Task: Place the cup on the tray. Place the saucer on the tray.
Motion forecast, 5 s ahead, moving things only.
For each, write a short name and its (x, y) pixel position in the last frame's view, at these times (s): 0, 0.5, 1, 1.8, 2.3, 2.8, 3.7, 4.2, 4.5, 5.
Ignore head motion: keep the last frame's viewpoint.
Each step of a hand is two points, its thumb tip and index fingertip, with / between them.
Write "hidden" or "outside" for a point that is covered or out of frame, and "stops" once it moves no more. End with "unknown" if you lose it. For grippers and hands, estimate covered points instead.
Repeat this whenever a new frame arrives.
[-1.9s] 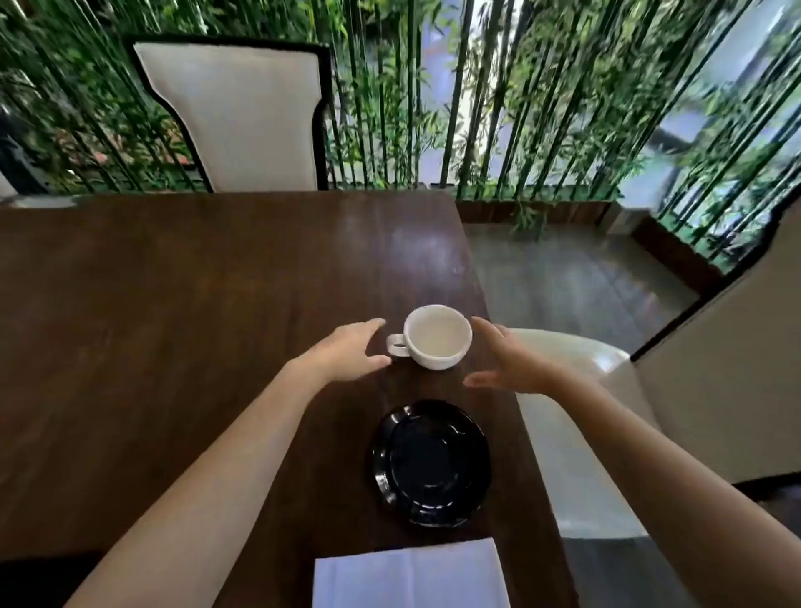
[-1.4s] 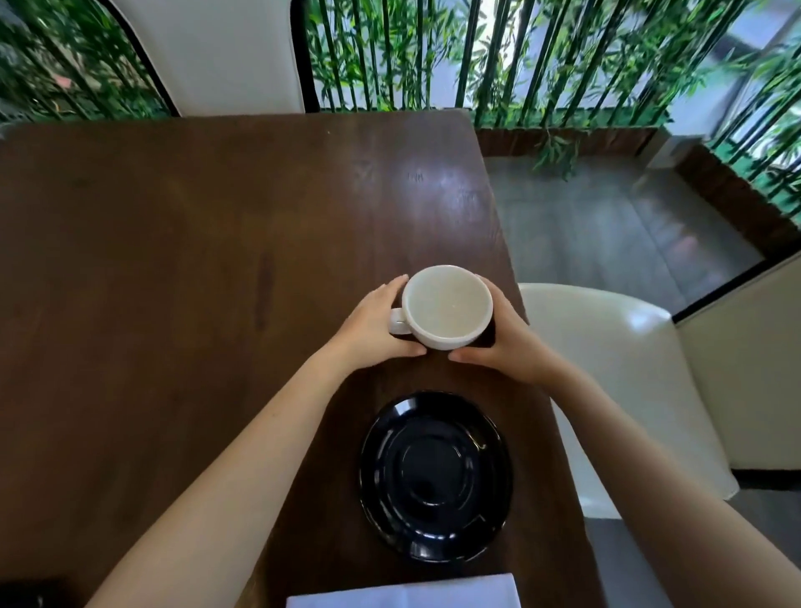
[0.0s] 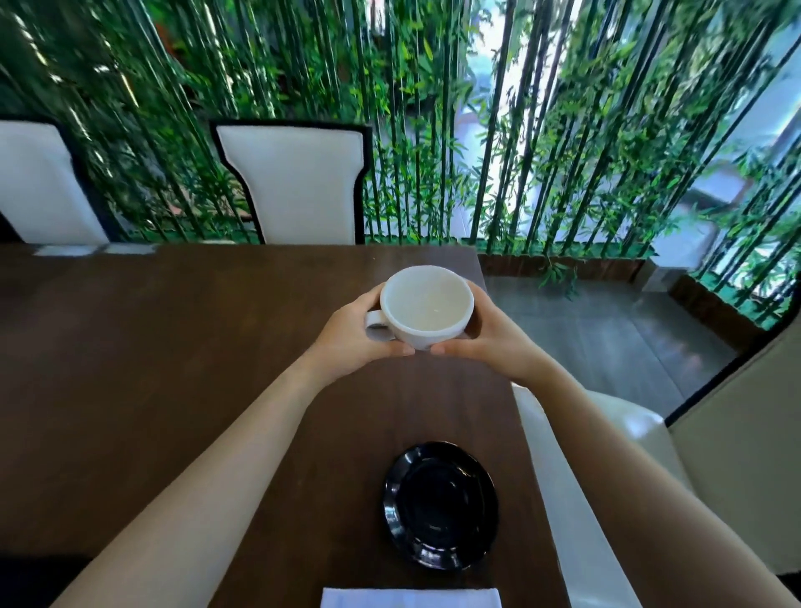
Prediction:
white cup: (427, 307) (288, 277) outside outside outside outside stops
left hand: (415, 351)/(407, 282) (270, 346)/(261, 248) outside outside outside outside outside (294, 457)/(299, 380) (416, 428)/(403, 368) (424, 486)/(417, 439)
right hand: (431, 354)/(438, 284) (303, 347)/(308, 247) outside outside outside outside (15, 582)/(117, 472) (391, 497)/(414, 426) (489, 468)/(498, 425) (479, 495)/(490, 451)

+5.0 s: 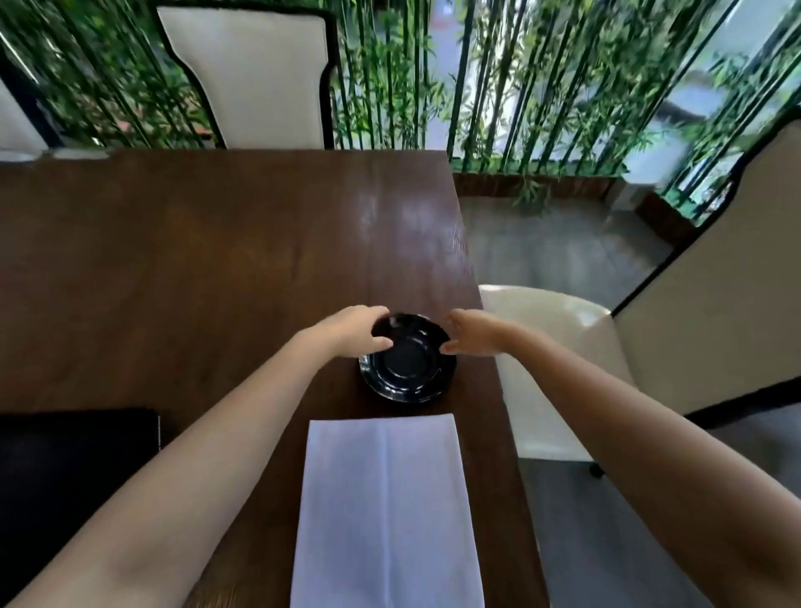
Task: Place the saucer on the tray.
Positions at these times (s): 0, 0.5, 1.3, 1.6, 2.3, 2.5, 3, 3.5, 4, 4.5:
black saucer: (408, 359) (407, 360) (405, 362) (389, 372) (221, 442) (142, 482) outside outside outside outside
left hand: (392, 339)/(386, 308) (366, 359)/(367, 324) (368, 372)/(362, 335) (348, 386)/(342, 344) (156, 484)/(138, 428) (64, 541)/(43, 478) outside outside outside outside
right hand: (439, 349)/(451, 319) (445, 368)/(442, 328) (445, 369)/(441, 332) (430, 381)/(422, 341) (272, 442)/(257, 393) (194, 473)/(185, 418) outside outside outside outside

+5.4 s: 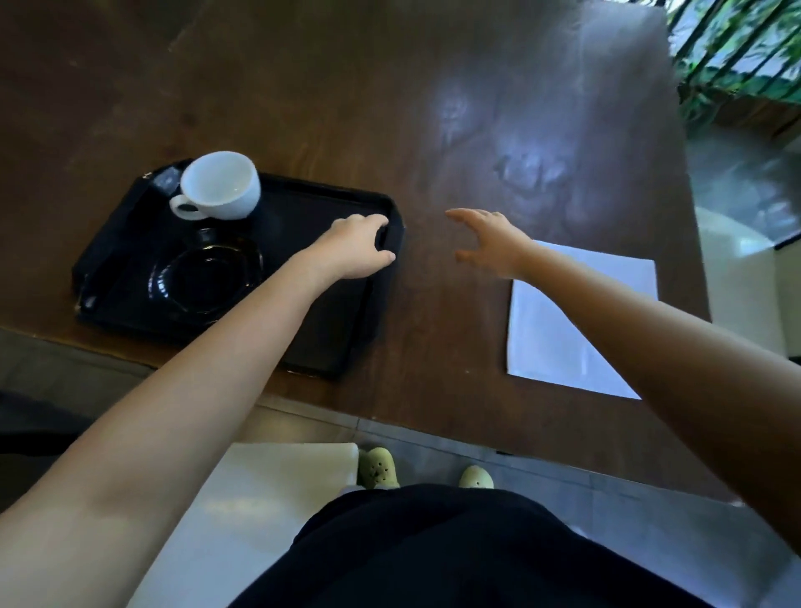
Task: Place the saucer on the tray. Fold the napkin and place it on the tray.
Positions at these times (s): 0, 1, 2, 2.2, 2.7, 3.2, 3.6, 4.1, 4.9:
white cloth napkin: (578, 323) (603, 314) (613, 319) (623, 317) (629, 303) (606, 279) (586, 276) (591, 270) (598, 278)
left hand: (393, 249)/(384, 214) (584, 331)/(566, 297) (551, 387)/(557, 387) (559, 378)/(569, 376) (557, 329)/(548, 319) (535, 250)/(535, 252) (526, 249)/(522, 253) (562, 270)/(557, 243) (563, 271)/(549, 239)
right hand: (454, 254)/(448, 210) (637, 324)/(629, 287) (645, 382)/(639, 374) (648, 380)/(650, 375) (662, 321)/(661, 323) (648, 249)/(637, 256) (635, 256)/(636, 262) (578, 261)/(569, 238) (613, 281)/(616, 248)

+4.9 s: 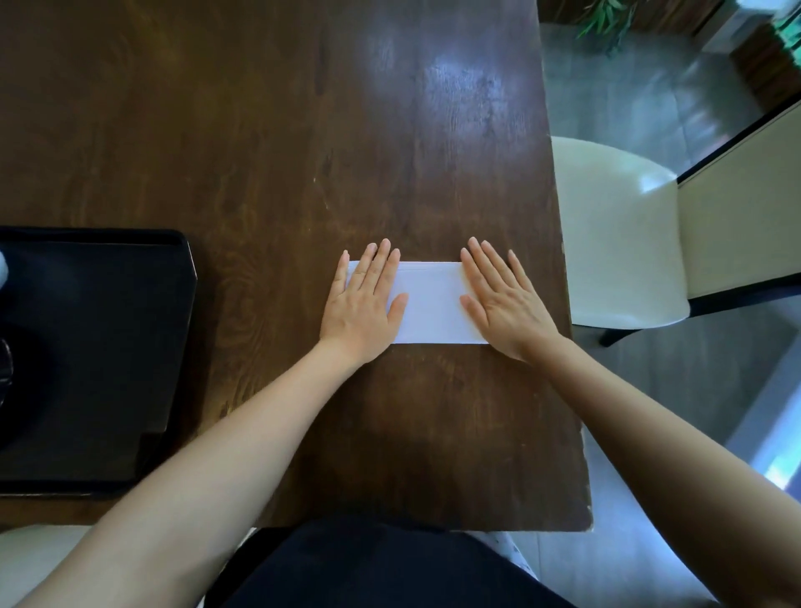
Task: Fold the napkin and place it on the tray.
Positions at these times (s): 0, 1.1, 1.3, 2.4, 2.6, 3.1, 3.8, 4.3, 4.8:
white cloth napkin: (433, 302) (408, 329) (411, 332) (407, 317) (405, 311) (409, 306) (404, 307) (412, 317) (413, 333)
left hand: (403, 291)/(390, 250) (419, 421)/(419, 396) (407, 425)/(415, 402) (370, 305)/(375, 294) (358, 274)/(369, 273) (370, 275)/(370, 254) (399, 305)/(395, 261) (390, 279)/(401, 257) (392, 306)/(391, 310)
right hand: (462, 292)/(466, 249) (475, 405)/(459, 373) (485, 412)/(462, 380) (436, 293)/(432, 307) (429, 261)/(420, 272) (449, 245)/(447, 231) (402, 303)/(414, 256) (474, 354)/(467, 354) (451, 341)/(457, 334)

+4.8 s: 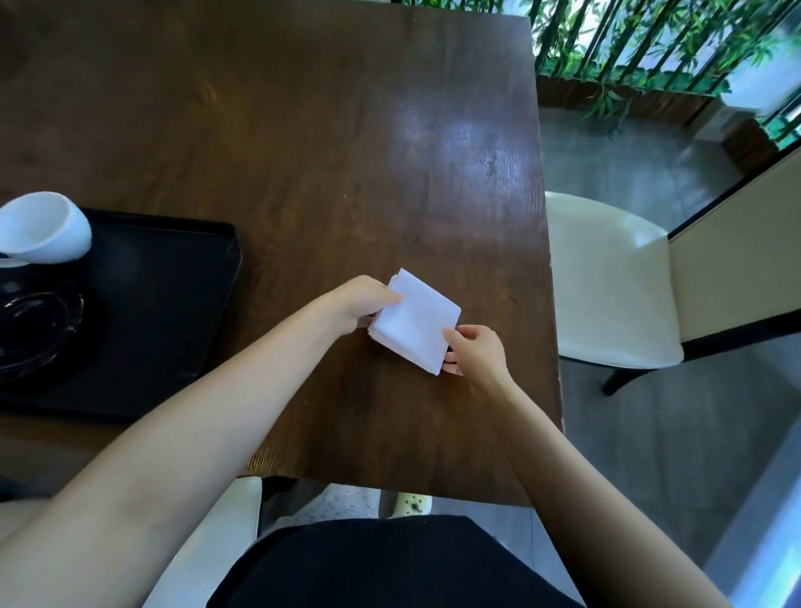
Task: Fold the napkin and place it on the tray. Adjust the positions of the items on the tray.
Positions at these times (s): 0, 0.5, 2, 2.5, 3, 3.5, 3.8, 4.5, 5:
white cup: (44, 228) (44, 228) (44, 228) (44, 228) (44, 228) (44, 228) (44, 228) (44, 223) (70, 220)
white cloth napkin: (416, 321) (448, 270) (122, 287) (142, 315) (132, 313) (135, 315) (127, 312) stops
left hand: (400, 294)/(399, 301) (411, 234)/(413, 258) (75, 305)/(103, 304) (114, 345)/(131, 337) (79, 342)/(91, 325) (119, 355)/(114, 320) (94, 329)/(102, 303) outside (9, 235)/(16, 223)
right hand: (448, 329)/(454, 328) (493, 258)/(484, 294) (135, 240)/(142, 241) (147, 269)/(158, 273) (131, 289)/(145, 261) (132, 350)/(147, 274) (124, 340)/(142, 270) (59, 247)/(71, 199) (67, 249)/(101, 204)

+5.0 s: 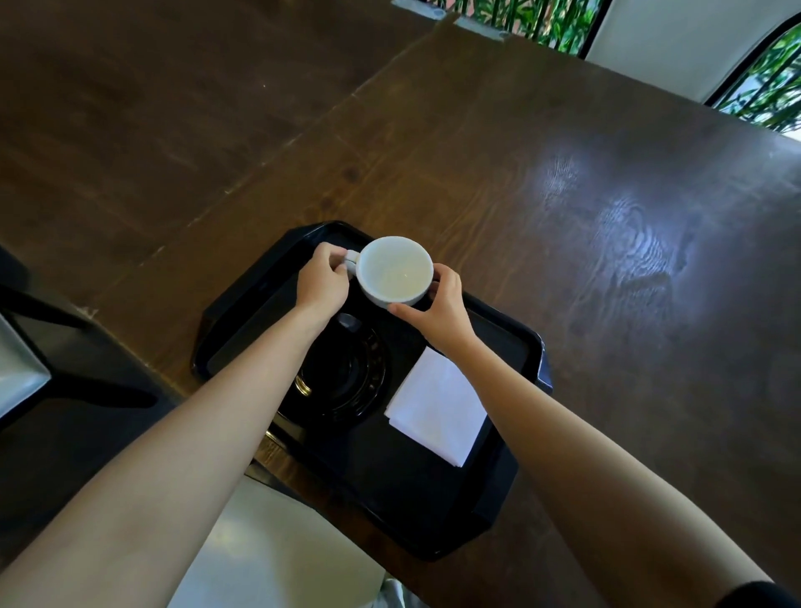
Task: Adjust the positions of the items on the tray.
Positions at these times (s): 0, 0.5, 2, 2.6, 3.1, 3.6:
left hand: (338, 264)/(346, 254) (361, 265)/(362, 251) (415, 444)/(426, 402) (356, 343)/(361, 304) (367, 290)/(372, 274) (299, 328)/(298, 305)
right hand: (388, 305)/(424, 265) (390, 313)/(433, 280) (421, 433)/(454, 366) (426, 368)/(462, 319) (402, 311)/(422, 275) (368, 369)/(407, 310)

